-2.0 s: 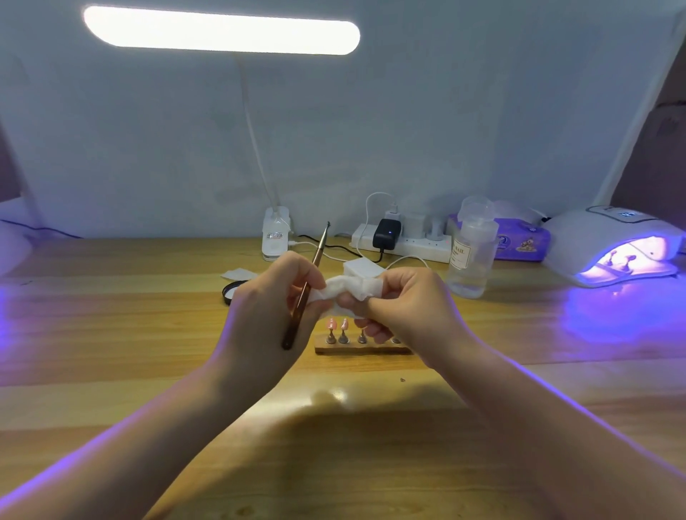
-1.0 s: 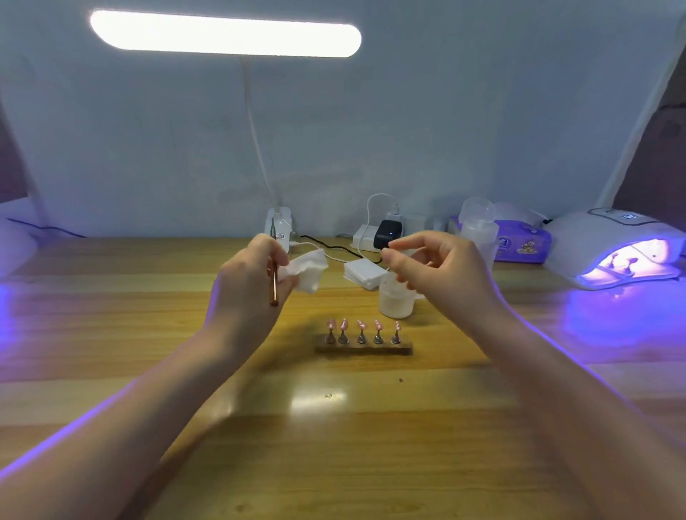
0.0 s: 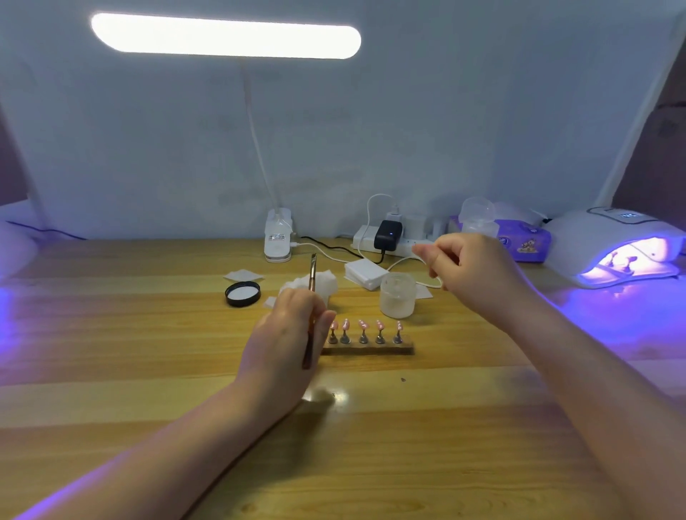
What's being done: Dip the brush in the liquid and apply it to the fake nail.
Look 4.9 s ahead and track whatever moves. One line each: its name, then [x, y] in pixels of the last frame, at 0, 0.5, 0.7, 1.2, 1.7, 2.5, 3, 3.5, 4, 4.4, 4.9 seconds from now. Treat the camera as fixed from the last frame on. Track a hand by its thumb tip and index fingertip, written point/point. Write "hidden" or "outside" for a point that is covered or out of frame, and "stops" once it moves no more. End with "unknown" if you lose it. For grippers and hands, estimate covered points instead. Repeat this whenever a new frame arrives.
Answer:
brown nail brush: [310, 312] [309, 317] [311, 318] [310, 320] [327, 329] [336, 334] stops
wooden nail display stand: [364, 346] [364, 346] [364, 346] [368, 345] [388, 340] [389, 340] [384, 342] [378, 344] [376, 346] [378, 345] [377, 331]
pink fake nail on metal holder: [333, 332] [333, 332] [333, 332] [336, 333] [359, 331] [362, 331] [364, 330] [363, 327] [378, 327] stops
left hand: [332, 311]/[323, 316] [333, 317]/[323, 323] [333, 320]/[324, 324] [334, 320]/[325, 324] [350, 339]/[345, 336] [357, 345]/[348, 342] [357, 342]/[350, 345] [360, 341]/[352, 341] [361, 346]/[359, 344] [358, 337]/[356, 344] [365, 338]/[355, 341]
right hand: [412, 245]/[430, 276] [415, 296]/[420, 307] [430, 292]/[432, 310] [401, 357]/[404, 331] [403, 318]/[414, 330] [367, 324]/[376, 335] [365, 328]/[369, 333] [359, 329]/[360, 332] [376, 336]/[377, 335] [381, 334]/[382, 330] [382, 334]/[381, 332]

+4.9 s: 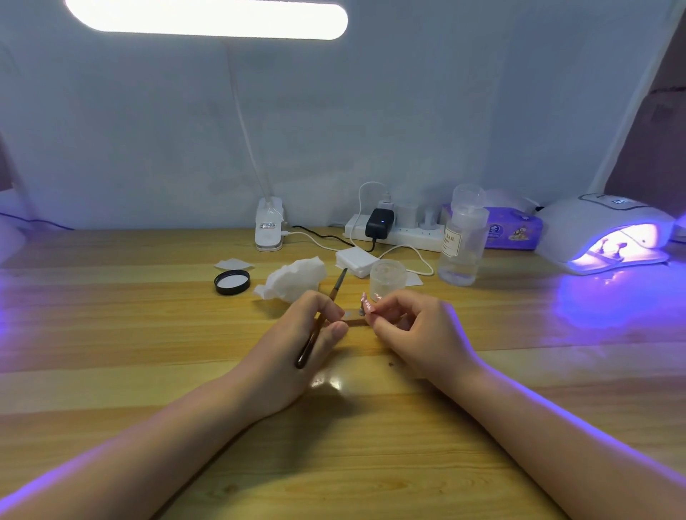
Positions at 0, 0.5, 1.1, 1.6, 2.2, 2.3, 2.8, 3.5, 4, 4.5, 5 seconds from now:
brown nail brush: [322, 318] [312, 331] [321, 338] [318, 331] [320, 333] [318, 338] [323, 336] [316, 343] [316, 327] [312, 324] [316, 332]
pink fake nail on metal holder: [368, 309] [375, 300] [376, 300] [374, 297] [374, 298] [375, 298] [375, 299] [377, 296] stops
left hand: [351, 322]/[342, 325] [337, 315]/[349, 310] [342, 321]/[356, 314] [334, 314]/[347, 307] [338, 315]/[352, 308] [335, 322]/[351, 320] [343, 322]/[354, 309] [335, 321]/[352, 324] [332, 309]/[348, 306] [324, 304]/[342, 302] [329, 317]/[347, 314]
right hand: [370, 320]/[369, 317] [368, 308]/[370, 304] [369, 302]/[373, 303] [371, 304]/[370, 299] stops

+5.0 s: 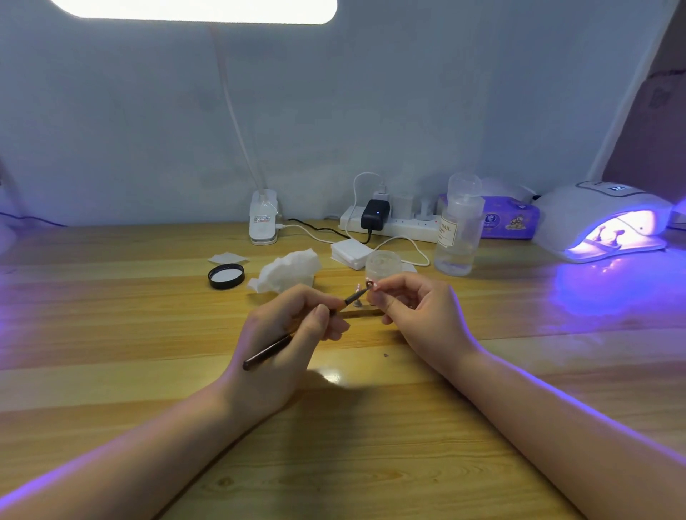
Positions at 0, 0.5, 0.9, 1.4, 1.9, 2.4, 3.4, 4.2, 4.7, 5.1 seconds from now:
left hand: [322, 308]/[340, 306] [336, 305]/[352, 303] [337, 312]/[347, 297] [334, 313]/[347, 297] [338, 310]/[351, 293] [333, 304]/[345, 290] [325, 301]/[341, 289] [328, 310]/[344, 301] [337, 312]/[345, 301] [340, 311]/[348, 296]

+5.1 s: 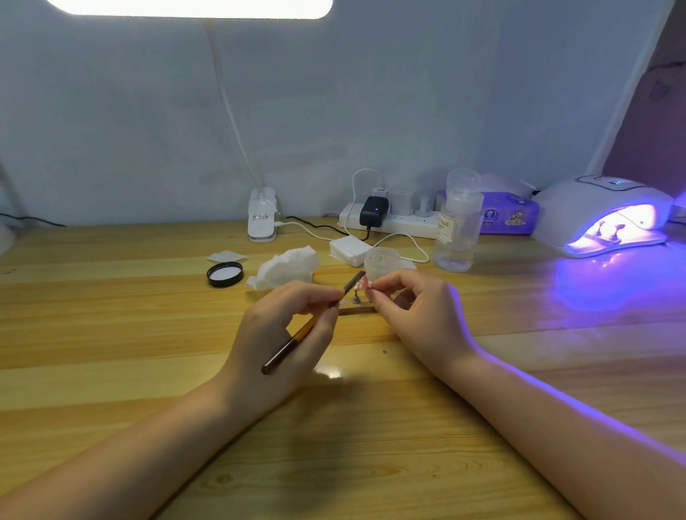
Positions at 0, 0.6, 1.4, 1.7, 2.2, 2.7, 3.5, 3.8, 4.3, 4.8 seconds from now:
brown nail brush: [314, 322] [313, 325] [305, 315] [300, 322] [300, 320] [292, 305] [298, 305] [304, 319] [305, 321] [304, 326]
left hand: [338, 307]/[346, 292] [337, 311]/[347, 301] [328, 299]/[338, 289] [321, 304]/[340, 301] [321, 301]/[340, 297] [308, 290]/[324, 284] [317, 289]/[329, 282] [325, 302]/[341, 296] [327, 306]/[343, 297] [326, 311]/[343, 307]

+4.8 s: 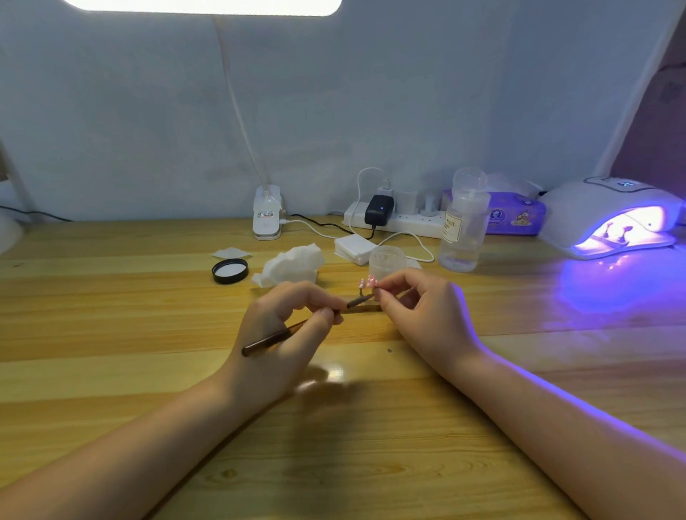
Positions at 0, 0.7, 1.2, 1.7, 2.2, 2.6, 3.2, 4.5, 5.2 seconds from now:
brown nail brush: [310, 323] [308, 313] [308, 310] [315, 317] [318, 318] [310, 317] [310, 309] [311, 319] [311, 315]
left hand: [332, 309]/[348, 305] [329, 298]/[345, 288] [329, 296]/[342, 284] [337, 304]/[348, 289] [341, 307]/[351, 294] [334, 301]/[347, 292] [332, 296]/[343, 287] [333, 297]/[351, 291] [334, 302]/[349, 291]

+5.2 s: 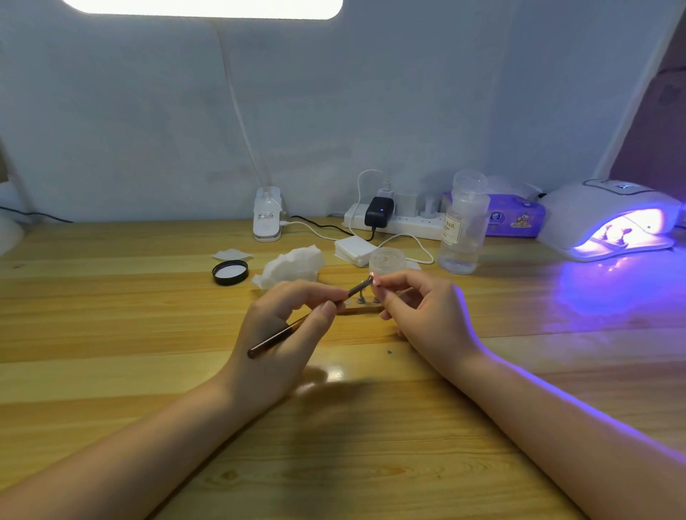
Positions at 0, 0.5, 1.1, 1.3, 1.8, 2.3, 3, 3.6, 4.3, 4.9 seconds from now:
brown nail brush: [311, 316] [316, 321] [325, 326] [316, 326] [307, 304] [324, 288] [315, 287] [335, 323] [296, 335] [296, 335]
crumpled white tissue: [292, 267] [292, 267] [292, 267] [292, 267] [292, 267] [292, 267] [292, 267] [292, 267] [279, 260] [333, 272]
wooden nail display stand: [372, 308] [372, 308] [372, 308] [372, 308] [372, 308] [359, 307] [361, 311] [362, 315] [350, 314] [350, 314]
pink fake nail on metal holder: [377, 282] [377, 281] [373, 282] [376, 281] [383, 276] [361, 288] [357, 299] [356, 305] [355, 308] hidden
left hand: [335, 304]/[349, 292] [339, 306]/[353, 298] [349, 312]/[363, 300] [339, 306]/[355, 299] [332, 289]/[340, 284] [348, 322]/[348, 265] [347, 307]/[341, 263] [347, 351]/[349, 330] [269, 265]/[266, 251] [330, 256]/[340, 235]
right hand: [376, 288]/[371, 283] [378, 289]/[371, 281] [382, 290]/[372, 279] [383, 288]/[376, 277] [383, 284]/[380, 278] [358, 291]/[360, 289] [349, 307]/[352, 313] [373, 297]/[364, 309] [359, 299]/[346, 295] [347, 320]/[317, 300]

